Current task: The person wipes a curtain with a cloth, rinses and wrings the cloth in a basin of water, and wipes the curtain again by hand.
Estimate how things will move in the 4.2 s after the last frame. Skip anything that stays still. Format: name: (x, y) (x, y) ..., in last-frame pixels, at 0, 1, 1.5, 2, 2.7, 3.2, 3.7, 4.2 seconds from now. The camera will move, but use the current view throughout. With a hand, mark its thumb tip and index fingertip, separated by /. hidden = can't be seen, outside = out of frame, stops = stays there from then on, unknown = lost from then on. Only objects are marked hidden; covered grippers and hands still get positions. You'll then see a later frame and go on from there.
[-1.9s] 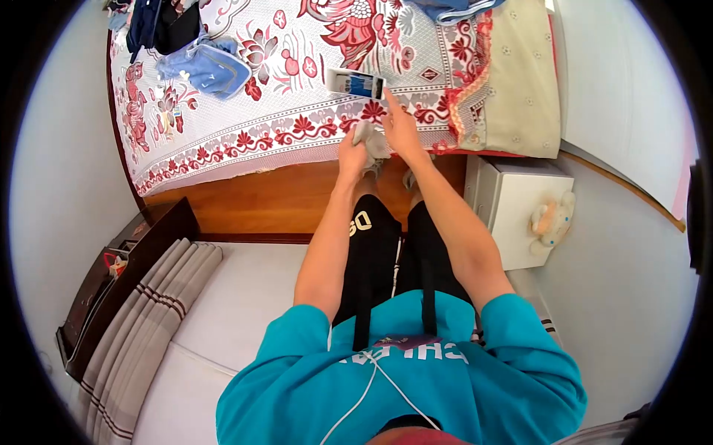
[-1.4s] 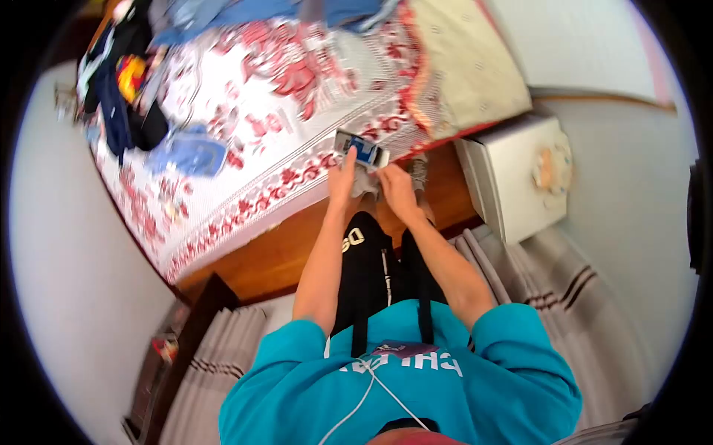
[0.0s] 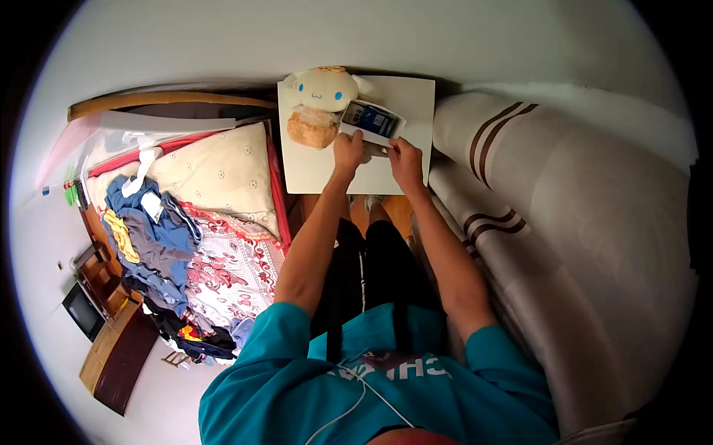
small light grey cloth: (373, 150) (313, 239) (296, 331) (308, 381) (345, 405) (339, 415) (352, 421) (361, 417)
left hand: (358, 132)/(357, 143) (301, 246)/(305, 235) (293, 343)/(293, 333) (306, 389)/(310, 384) (346, 410)/(349, 404) (341, 418)/(343, 413) (354, 424)/(354, 419) (365, 418)/(365, 415)
right hand: (391, 147)/(392, 142) (323, 235)/(324, 224) (305, 325)/(302, 319) (304, 375)/(300, 373) (339, 404)/(338, 403) (334, 416)/(334, 414) (349, 422)/(346, 420) (359, 419)/(356, 417)

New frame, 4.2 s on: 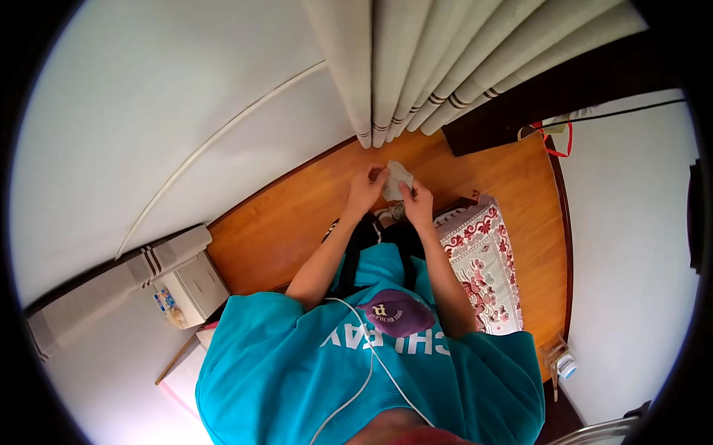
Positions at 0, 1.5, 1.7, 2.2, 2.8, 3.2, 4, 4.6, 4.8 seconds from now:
small light grey cloth: (397, 181) (243, 169) (186, 178) (203, 122) (175, 128) (185, 124) (198, 99) (134, 158) (192, 72)
grey curtain with brown stripes: (446, 61) (122, 205) (112, 217) (93, 241) (59, 228) (40, 197) (41, 208) (63, 167) (59, 168)
left hand: (388, 172)/(386, 172) (195, 181)/(194, 175) (185, 182)/(189, 182) (148, 183)/(158, 194) (137, 192)/(142, 192) (138, 171)/(123, 160) (137, 174)/(118, 173) (161, 159)/(142, 154) (155, 157)/(139, 153)
right hand: (402, 184)/(408, 189) (237, 184)/(252, 163) (188, 188)/(183, 164) (217, 145)/(189, 119) (196, 147)/(168, 131) (201, 145)/(169, 133) (199, 131)/(189, 104) (144, 163)/(134, 154) (195, 94)/(184, 71)

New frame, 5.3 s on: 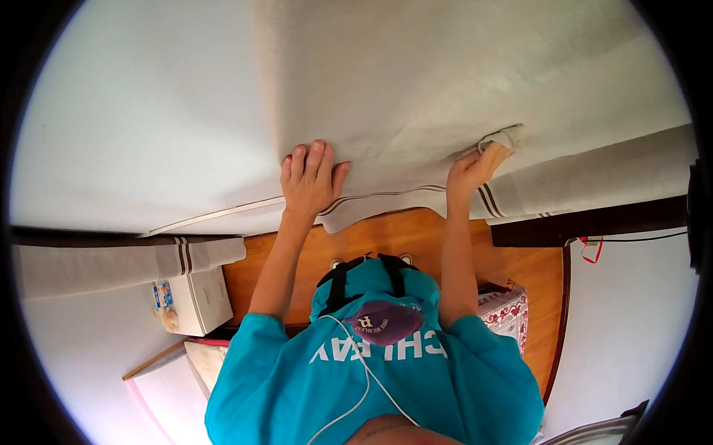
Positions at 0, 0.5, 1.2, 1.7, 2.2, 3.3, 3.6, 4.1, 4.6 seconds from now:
small light grey cloth: (502, 139) (453, 145) (476, 151) (394, 163) (348, 185) (457, 174) (418, 190) (416, 199) (430, 236)
grey curtain with brown stripes: (474, 111) (468, 125) (460, 128) (454, 133) (456, 145) (464, 157) (460, 162) (504, 164) (498, 170)
left hand: (345, 164)/(322, 142) (342, 160)/(323, 144) (343, 160)/(322, 143) (341, 158)/(326, 141) (342, 162)/(324, 139) (343, 160)/(323, 138) (323, 188)/(309, 174) (356, 206)/(354, 204) (324, 205)/(321, 202)
right hand: (473, 149)/(484, 134) (444, 153)/(453, 139) (452, 162)/(465, 143) (398, 168)/(399, 165) (349, 196)/(350, 178) (452, 178)/(462, 169) (416, 195)/(425, 183) (402, 198)/(409, 188) (415, 230)/(422, 227)

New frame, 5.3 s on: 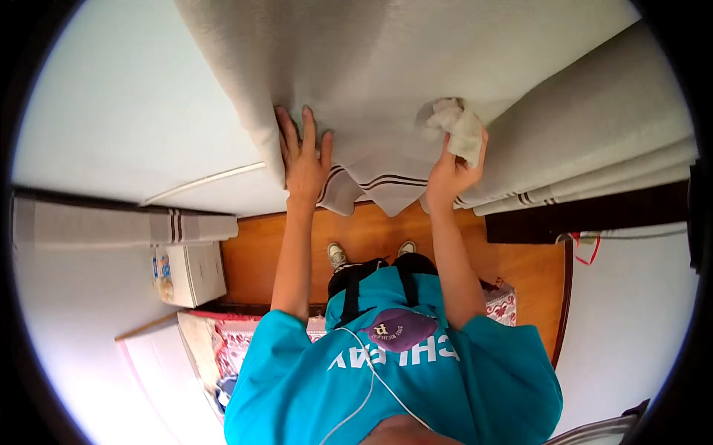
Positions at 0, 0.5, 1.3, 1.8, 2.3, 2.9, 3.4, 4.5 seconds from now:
small light grey cloth: (456, 126) (406, 102) (377, 115) (424, 126) (424, 114) (346, 93) (388, 95) (415, 130)
grey curtain with brown stripes: (446, 95) (403, 91) (387, 78) (381, 82) (383, 85) (367, 84) (353, 84) (367, 95)
left hand: (331, 135)/(308, 108) (296, 121)/(284, 104) (303, 120)/(266, 101) (296, 122)/(257, 107) (294, 122)/(257, 106) unknown
right hand: (452, 134)/(464, 116) (412, 107)/(411, 94) (380, 121)/(381, 102) (415, 141)/(421, 124) (425, 133)/(418, 107) (343, 128)/(325, 115) (386, 104)/(397, 93) (408, 143)/(416, 131)

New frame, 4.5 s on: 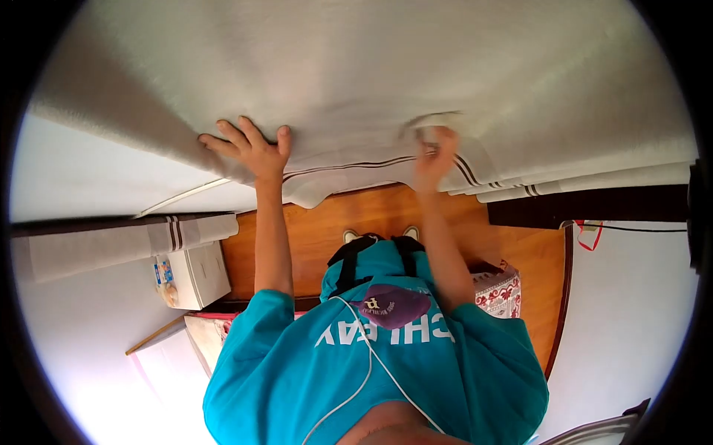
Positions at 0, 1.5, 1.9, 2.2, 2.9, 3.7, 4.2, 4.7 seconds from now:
small light grey cloth: (430, 127) (412, 119) (506, 115) (443, 101) (535, 100) (440, 95) (467, 115) (507, 125)
grey curtain with brown stripes: (384, 95) (383, 86) (401, 90) (407, 79) (433, 76) (436, 72) (421, 77) (438, 86)
left hand: (287, 126)/(240, 117) (369, 105)/(355, 77) (332, 111)/(318, 94) (402, 104)/(415, 82) (373, 104)/(381, 87) (392, 118)/(395, 96) (390, 105)/(397, 82) (383, 108)/(383, 85)
right hand: (422, 140)/(431, 129) (415, 131)/(423, 121) (500, 118)/(508, 117) (443, 118)/(450, 109) (526, 103)/(532, 96) (442, 120)/(447, 107) (474, 121)/(483, 112) (507, 133)/(516, 127)

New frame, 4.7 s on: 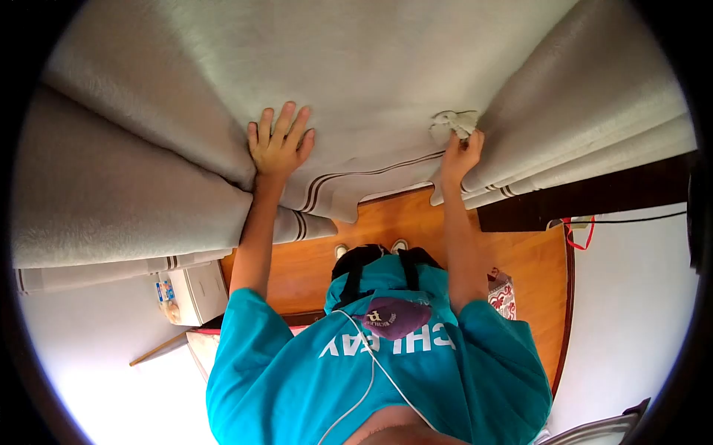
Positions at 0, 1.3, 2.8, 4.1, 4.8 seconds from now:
small light grey cloth: (455, 126) (524, 308) (596, 336) (555, 443) outside
grey curtain with brown stripes: (356, 100) (441, 47) stops
left hand: (312, 130)/(305, 109) (519, 296)/(512, 299) (605, 324)/(604, 322) (555, 443)/(555, 443) outside
right hand: (456, 134)/(464, 126) (525, 321)/(528, 325) (585, 353)/(584, 355) outside outside

